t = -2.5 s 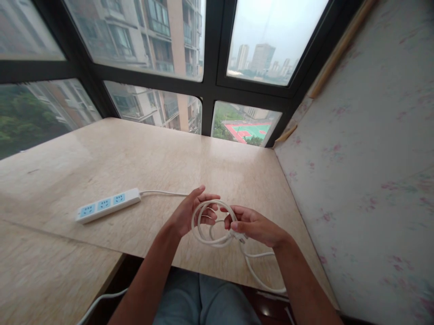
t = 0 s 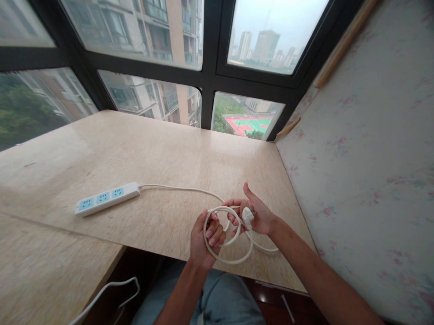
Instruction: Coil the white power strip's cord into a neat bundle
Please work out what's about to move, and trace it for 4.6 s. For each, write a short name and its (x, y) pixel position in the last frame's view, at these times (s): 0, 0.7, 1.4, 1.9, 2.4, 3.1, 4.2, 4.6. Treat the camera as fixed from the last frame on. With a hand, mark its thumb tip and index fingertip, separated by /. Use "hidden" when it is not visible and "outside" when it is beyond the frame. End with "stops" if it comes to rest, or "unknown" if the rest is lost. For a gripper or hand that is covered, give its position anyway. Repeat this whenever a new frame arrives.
white power strip with cord: (229, 233) (258, 243) (271, 259) (256, 259) (240, 244) (212, 228) (213, 264) (215, 255)
left hand: (210, 211)/(216, 220) (244, 232)/(250, 233) (244, 208)/(272, 244) (234, 215)/(238, 248) (221, 219)/(247, 232) (174, 220)/(198, 217) (211, 244)/(206, 247) (206, 229)/(200, 249)
right hand: (244, 184)/(223, 207) (238, 188)/(238, 222) (231, 197)/(243, 209) (228, 201)/(221, 205) (250, 247)/(251, 202) (257, 240)/(253, 228) (213, 232)/(209, 219) (206, 238)/(204, 236)

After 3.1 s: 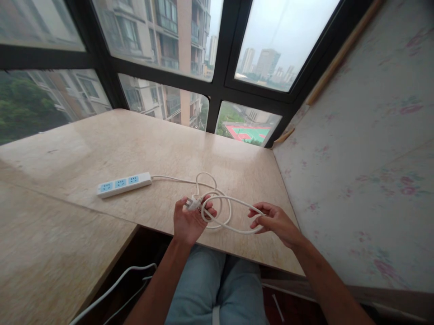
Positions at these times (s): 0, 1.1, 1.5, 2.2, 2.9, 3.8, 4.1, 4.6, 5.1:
white power strip with cord: (218, 208) (219, 232) (220, 228) (212, 214) (216, 222) (214, 228) (206, 232) (207, 240) (202, 238)
left hand: (189, 198)/(208, 198) (220, 213)/(214, 218) (216, 204)/(210, 219) (195, 198)/(206, 205) (200, 199)/(217, 219) (196, 221)/(203, 213) (195, 218)/(199, 218) (189, 212)/(200, 233) (195, 240)/(201, 251)
right hand: (254, 219)/(251, 212) (219, 210)/(215, 202) (212, 216)/(210, 217) (254, 212)/(249, 203) (226, 209)/(220, 215) (219, 210)/(217, 216) (199, 218)/(198, 217) (198, 231)/(195, 234) (201, 217)/(200, 215)

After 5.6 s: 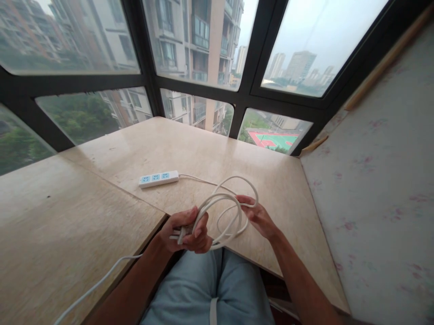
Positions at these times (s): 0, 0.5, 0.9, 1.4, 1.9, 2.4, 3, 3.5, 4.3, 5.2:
white power strip with cord: (220, 215) (195, 179) (200, 174) (226, 180) (216, 167) (201, 158) (202, 157) (220, 158) (245, 165) (257, 177)
left hand: (200, 207)/(196, 234) (160, 174)/(166, 197) (173, 166)/(173, 187) (207, 158)/(202, 181) (193, 147)/(188, 168) (179, 143)/(173, 163) (177, 141)/(176, 163) (198, 149)/(205, 169) (239, 164)/(244, 169) (246, 175)/(251, 180)
right hand: (250, 211)/(238, 197) (255, 195)/(246, 198) (264, 203)/(259, 212) (233, 185)/(239, 177) (235, 171)/(232, 181) (237, 180)/(231, 183) (244, 175)/(242, 184) (240, 165)/(236, 167) (258, 168)/(257, 169) (273, 184)/(271, 182)

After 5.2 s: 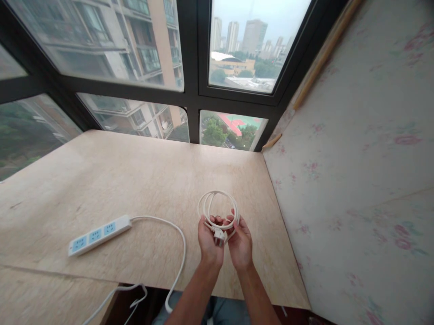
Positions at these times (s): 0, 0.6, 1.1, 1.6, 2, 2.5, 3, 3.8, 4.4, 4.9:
white power strip with cord: (218, 213) (230, 210) (239, 221) (252, 222) (253, 260) (261, 291) (242, 293) (226, 289) (222, 279) (219, 266)
left hand: (206, 215)/(212, 220) (235, 219)/(234, 218) (244, 247)/(236, 232) (234, 310)/(242, 316) (186, 267)/(192, 260) (215, 254)/(214, 255) (221, 279)/(227, 263) (210, 246)/(227, 279) (211, 250)/(223, 265) (204, 244)/(219, 253)
right hand: (235, 221)/(234, 213) (245, 222)/(242, 212) (265, 217)/(259, 213) (277, 213)/(272, 210) (266, 227)/(263, 236) (252, 270)/(255, 272) (220, 278)/(224, 280) (204, 242)/(202, 249) (216, 243)/(206, 225) (229, 259)/(225, 227)

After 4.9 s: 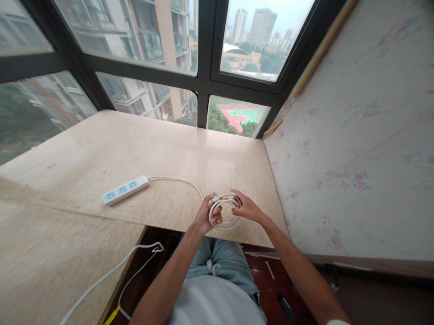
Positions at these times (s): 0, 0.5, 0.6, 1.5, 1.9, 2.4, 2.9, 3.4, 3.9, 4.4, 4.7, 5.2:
white power strip with cord: (224, 212) (229, 209) (229, 208) (227, 215) (230, 213) (228, 190) (226, 187) (228, 185) (228, 198) (236, 216) (234, 211) (227, 198)
left hand: (214, 195)/(225, 200) (210, 196)/(219, 198) (211, 196)/(220, 198) (215, 200)/(225, 213) (225, 203)/(224, 209) (214, 182)/(220, 192) (213, 188)/(222, 195) (218, 190)/(224, 192) (208, 185)/(215, 187) (238, 205)/(236, 202) (241, 201)/(236, 202) (228, 180)/(229, 186)
right hand: (232, 210)/(229, 189) (244, 206)/(238, 202) (244, 207)/(241, 206) (233, 204)/(231, 206) (233, 202)/(231, 205) (239, 200)/(234, 193) (236, 187)/(235, 185) (240, 185)/(237, 185) (238, 185)/(234, 189) (231, 205)/(235, 208) (232, 198)/(232, 199) (250, 192)/(240, 191)

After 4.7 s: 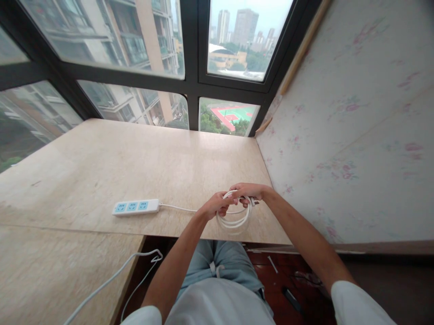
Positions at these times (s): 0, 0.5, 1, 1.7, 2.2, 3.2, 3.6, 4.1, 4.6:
white power strip with cord: (233, 212) (225, 199) (217, 196) (212, 201) (216, 203) (220, 209) (221, 193) (221, 186) (228, 180)
left hand: (239, 202)/(235, 203) (225, 182)/(226, 187) (209, 181)/(210, 185) (200, 193)/(203, 196) (205, 197)/(207, 198) (205, 191)/(216, 200) (204, 178)/(215, 185) (205, 172)/(215, 177) (211, 178)/(221, 178)
right hand: (230, 199)/(230, 200) (248, 191)/(237, 191) (234, 207)/(239, 201) (246, 195)/(255, 188) (228, 182)/(229, 170) (215, 194)/(209, 177) (244, 193)/(223, 188) (233, 197)/(226, 195) (251, 181)/(240, 175)

